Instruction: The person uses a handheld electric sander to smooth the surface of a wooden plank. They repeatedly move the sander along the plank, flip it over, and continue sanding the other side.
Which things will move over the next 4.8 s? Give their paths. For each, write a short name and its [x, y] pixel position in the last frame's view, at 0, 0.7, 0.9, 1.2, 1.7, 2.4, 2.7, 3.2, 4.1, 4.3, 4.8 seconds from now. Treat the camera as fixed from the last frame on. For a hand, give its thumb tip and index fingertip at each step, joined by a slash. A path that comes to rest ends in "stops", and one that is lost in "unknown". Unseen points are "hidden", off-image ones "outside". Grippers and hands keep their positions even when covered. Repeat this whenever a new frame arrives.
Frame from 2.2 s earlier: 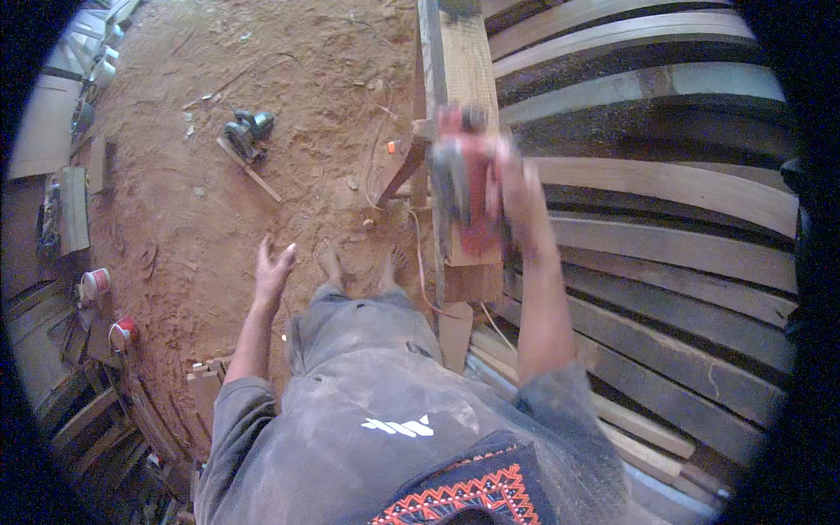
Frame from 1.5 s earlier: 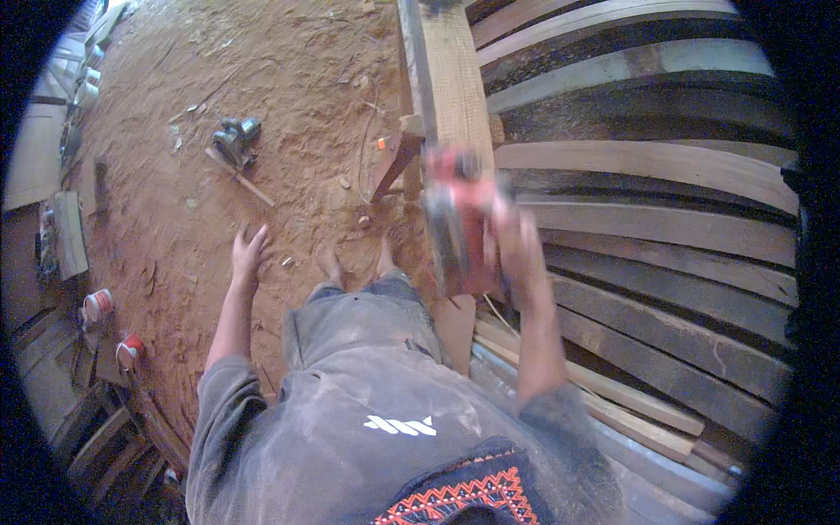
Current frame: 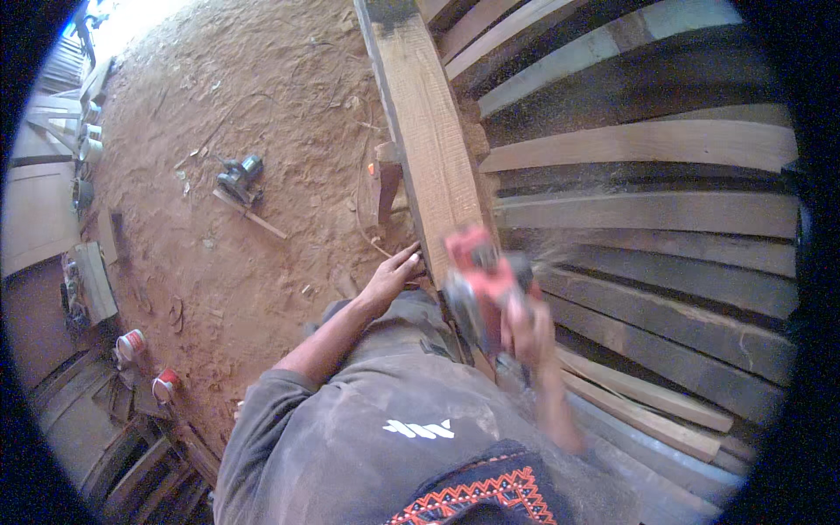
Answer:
red electric hand planer (sander): [486, 289] [459, 258] [467, 288] [420, 93] [446, 239] [473, 312] [451, 155] outside [380, 11] [434, 180] [411, 110]
orange-red power cord: [378, 247] [378, 247] [378, 247] [377, 251] [376, 257] [357, 313] [349, 256] [344, 110] [329, 163] [332, 264] [330, 238]
left hand: [415, 259]/[420, 244] [404, 243]/[421, 248] [408, 246]/[429, 251] [403, 243]/[421, 245] [416, 292]/[419, 276] [330, 291]/[325, 279] [281, 244]/[277, 239] [284, 194]/[279, 190] [272, 222]/[268, 219] [293, 259]/[290, 244] [270, 258]/[265, 245]
right hand: [510, 303]/[504, 320] [479, 270]/[482, 268] [478, 320]/[478, 305] [438, 44]/[425, 81] [472, 246]/[466, 264] [501, 330]/[490, 355] [484, 145]/[479, 184] outside outside [457, 175]/[457, 200] [428, 61]/[416, 85]

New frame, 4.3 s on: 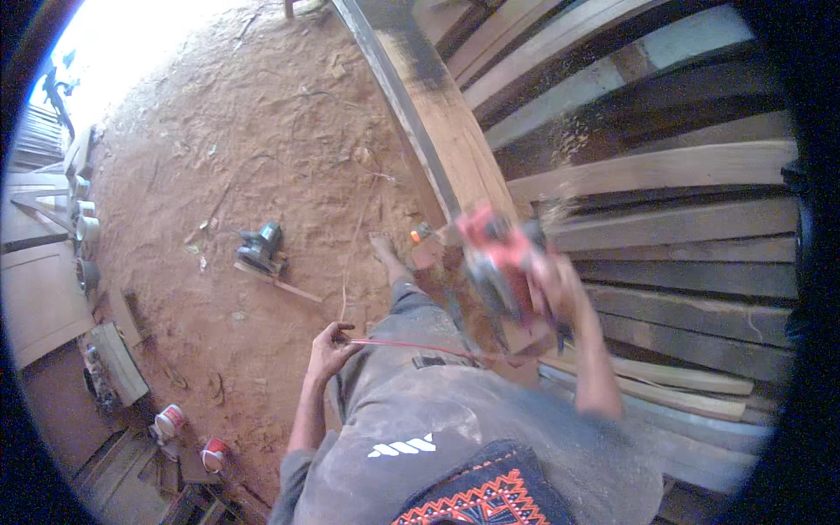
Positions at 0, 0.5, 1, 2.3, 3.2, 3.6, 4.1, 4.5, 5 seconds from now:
red electric hand planer (sander): [505, 265] [481, 204] [534, 364] [523, 246] [542, 333] [482, 178] [533, 371] [474, 190] [524, 360]
orange-red power cord: [413, 346] [412, 324] [436, 380] [433, 312] [440, 354] [405, 299] [449, 376] [409, 307] [458, 380]
left hand: [362, 340]/[353, 325] [344, 348]/[334, 335] [387, 369]/[377, 346] [373, 305]/[363, 286] [401, 342]/[392, 320] [357, 327]/[345, 314] [411, 361]/[403, 339] [361, 338]/[349, 326] [417, 372]/[412, 351]
right hand: [530, 263]/[525, 278] [498, 159]/[478, 174] [561, 364]/[550, 383] [547, 240]/[538, 270] [562, 315]/[555, 336] [497, 131]/[473, 146] [546, 346]/[520, 344] [493, 152]/[475, 173] [547, 371]/[537, 389]

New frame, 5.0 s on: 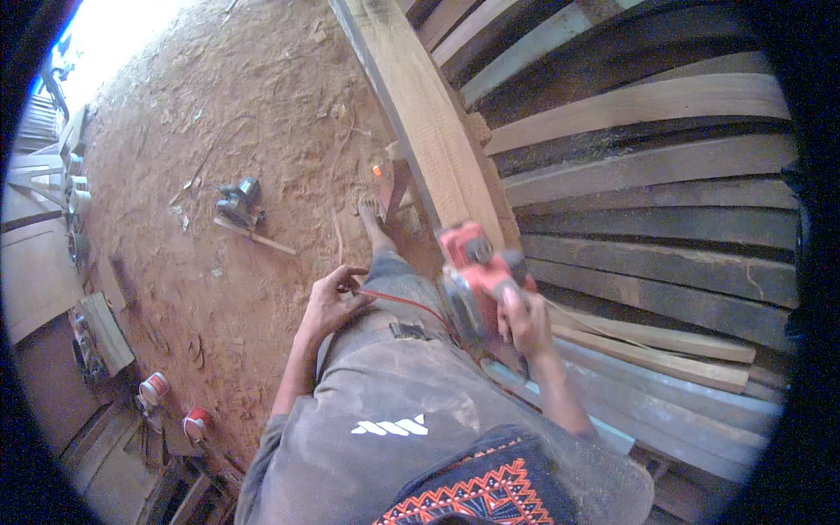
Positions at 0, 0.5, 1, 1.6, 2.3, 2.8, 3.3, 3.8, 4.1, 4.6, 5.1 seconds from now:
red electric hand planer (sander): [482, 282] [470, 199] [456, 135] [517, 283] [401, 19] [449, 160] [396, 66] [483, 263] [455, 209] [476, 216] [470, 177]
orange-red power cord: [407, 302] [396, 273] [380, 234] [406, 300] [333, 163] [376, 252] [334, 206] [386, 304] [381, 267] [361, 285] [381, 238]
left hand: [368, 298]/[363, 275] [317, 270]/[310, 254] [306, 243]/[297, 227] [370, 281]/[368, 256] [291, 192]/[283, 188] [319, 246]/[309, 227] [295, 232]/[287, 225] [333, 293]/[326, 274] [327, 278]/[321, 261] [319, 282]/[310, 263] [320, 221]/[313, 204]
right hand: [508, 293]/[500, 319] [500, 169]/[469, 184] [468, 101]/[461, 131] [542, 286]/[529, 310] outside/[398, 7] [481, 161]/[461, 179] [407, 20]/[404, 53] [508, 283]/[511, 303] [486, 184]/[469, 214] [505, 188]/[489, 213] [499, 169]/[499, 205]

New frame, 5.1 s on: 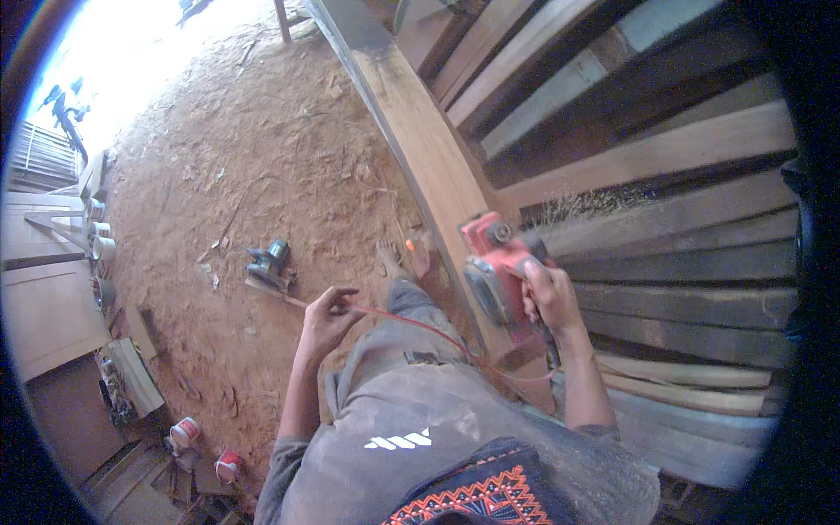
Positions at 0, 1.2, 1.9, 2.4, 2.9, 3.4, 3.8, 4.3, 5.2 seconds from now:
red electric hand planer (sander): [503, 272] [490, 279] [516, 355] [444, 160] [525, 341] [451, 213] [500, 342] [462, 207] [415, 98]
orange-red power cord: [420, 324] [396, 337] [432, 379] [397, 271] [447, 370] [397, 334] [430, 370] [406, 321] [365, 234]
left hand: [362, 311]/[354, 294] [380, 339]/[372, 325] [389, 370]/[380, 353] [340, 351]/[332, 342] [404, 363]/[396, 344] [338, 367]/[327, 357] [394, 372]/[386, 352] [341, 356]/[334, 347] [319, 262]/[309, 254]
right hand: [530, 264]/[529, 295] [500, 253]/[493, 257] [539, 369]/[539, 381] [443, 103]/[438, 131] [550, 350]/[539, 367] [460, 172]/[455, 193] [529, 352]/[530, 372] [471, 170]/[467, 189] [422, 67]/[424, 91]

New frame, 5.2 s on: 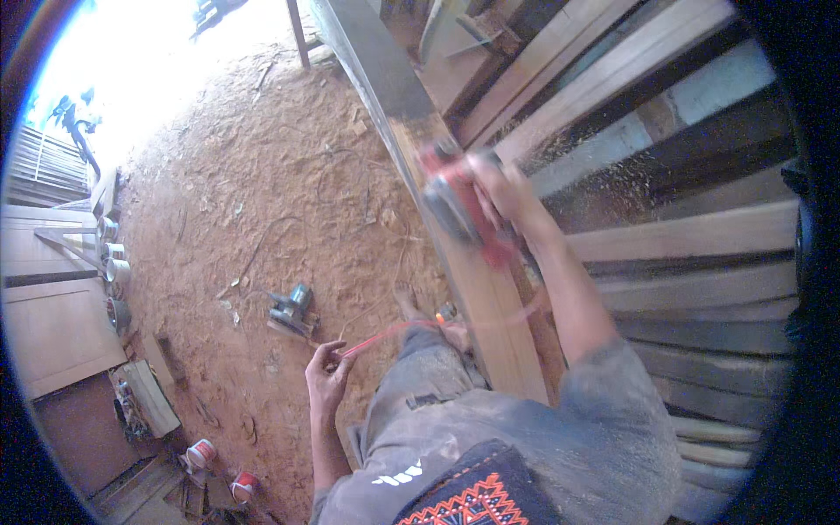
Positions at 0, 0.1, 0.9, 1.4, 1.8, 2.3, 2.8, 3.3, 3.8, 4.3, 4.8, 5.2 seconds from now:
red electric hand planer (sander): [462, 199] [427, 123] [522, 414] [472, 253] [531, 446] [495, 283] [546, 419] [477, 226] [470, 206] [558, 470] [571, 467] [576, 450]
long partly planed wooden plank: [424, 138] [424, 138] [424, 138] [424, 138] [424, 138] [424, 138] [424, 138] [424, 138] [424, 138] [424, 138] [448, 185] [362, 242]
orange-red power cord: [400, 325] [388, 289] [453, 414] [422, 351] [457, 428] [404, 338] [410, 339] [417, 340] [432, 336] [472, 396] stops
left hand: [355, 354]/[344, 343] [352, 341]/[342, 332] [418, 422]/[413, 403] [358, 418]/[348, 408] [431, 437]/[429, 417] [362, 408]/[355, 399] [450, 427]/[447, 410] [360, 373]/[350, 361] [364, 390]/[352, 374] [457, 413]/[451, 390] [517, 374]/[503, 360] [390, 422]/[395, 410]
right hand: [472, 164]/[471, 188] [421, 76]/[419, 101] [548, 424]/[541, 444] [480, 212]/[471, 229] [551, 460]/[546, 475] [488, 259]/[482, 289] [557, 430]/[554, 440] [496, 187]/[494, 221] [472, 166]/[466, 192] [589, 465]/[564, 468] [604, 458]/[584, 459] [599, 439]/[583, 443]

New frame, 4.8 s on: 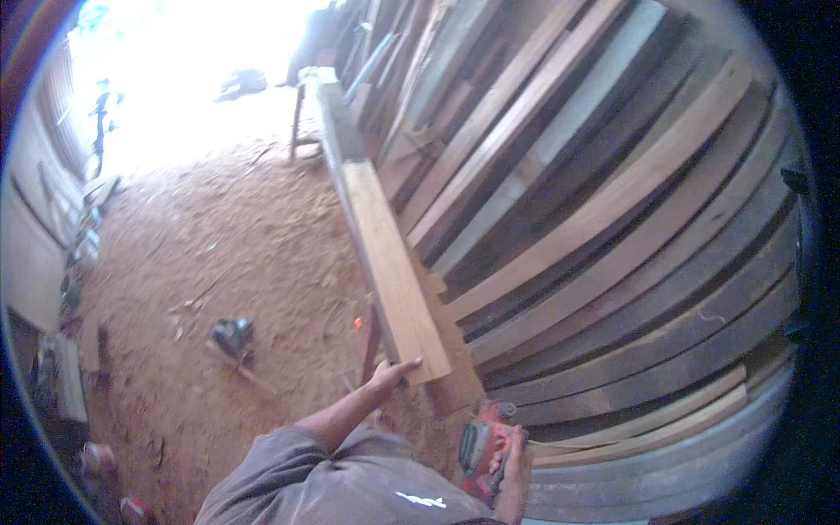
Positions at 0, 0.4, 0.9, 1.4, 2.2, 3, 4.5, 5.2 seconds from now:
red electric hand planer (sander): [487, 450] [491, 439] [485, 427] [481, 421] [478, 420] [477, 418] [456, 406] [445, 415]
long partly planed wooden plank: [369, 210] [307, 237] [357, 224] [397, 148] [349, 169] [330, 180] [394, 287] [394, 287]
left hand: [417, 361]/[407, 364] [297, 384]/[303, 382] [386, 377]/[390, 366] [460, 317]/[457, 257] [395, 333]/[396, 265] [292, 348]/[340, 283] [400, 396]/[411, 399] [413, 407]/[415, 401]
right hand: [522, 430]/[502, 444] [513, 419]/[499, 434] [502, 408]/[492, 425] [493, 403]/[484, 417] [484, 406]/[477, 419] [482, 406]/[480, 423] [461, 389]/[460, 388] [462, 417]/[461, 426]

